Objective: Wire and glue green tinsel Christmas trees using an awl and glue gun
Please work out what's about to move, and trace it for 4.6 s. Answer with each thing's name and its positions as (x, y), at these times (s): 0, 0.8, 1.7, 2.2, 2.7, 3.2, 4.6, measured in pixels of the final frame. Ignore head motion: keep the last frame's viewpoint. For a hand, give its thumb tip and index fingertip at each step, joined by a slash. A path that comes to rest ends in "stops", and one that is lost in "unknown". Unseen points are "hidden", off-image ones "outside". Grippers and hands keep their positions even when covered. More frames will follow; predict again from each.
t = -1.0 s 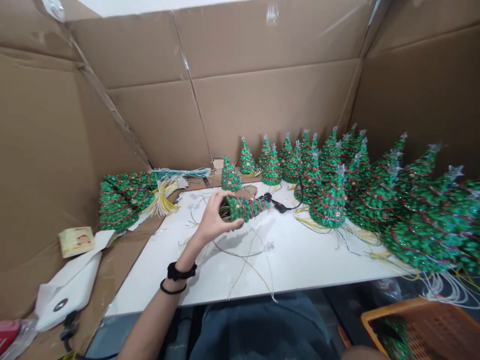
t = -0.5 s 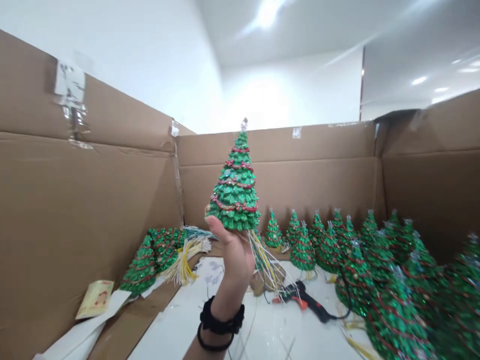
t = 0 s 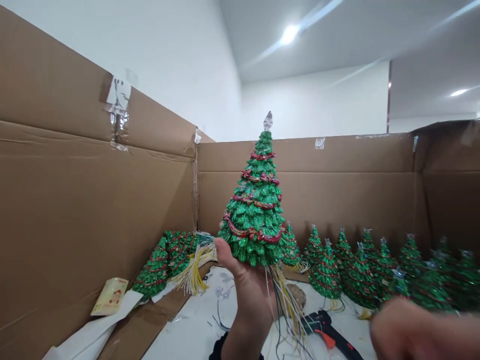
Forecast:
green Christmas tree with red garland and wires: (257, 205) (299, 217) (379, 240) (378, 243) (376, 245) (326, 252) (315, 261)
wooden-handled awl: hidden (412, 285) outside outside outside (438, 298) (392, 262)
left hand: (215, 233)/(246, 206) (267, 225)/(293, 216) (330, 237)/(357, 233) (327, 243)/(343, 235) (321, 244)/(321, 232) (302, 225)/(312, 217) (304, 230)/(297, 218)
right hand: (349, 283)/(338, 278) (364, 243)/(351, 231) (437, 260)/(414, 223) (438, 267)/(425, 237) (428, 264)/(406, 234) (369, 250)/(357, 244) (360, 230)/(349, 231)

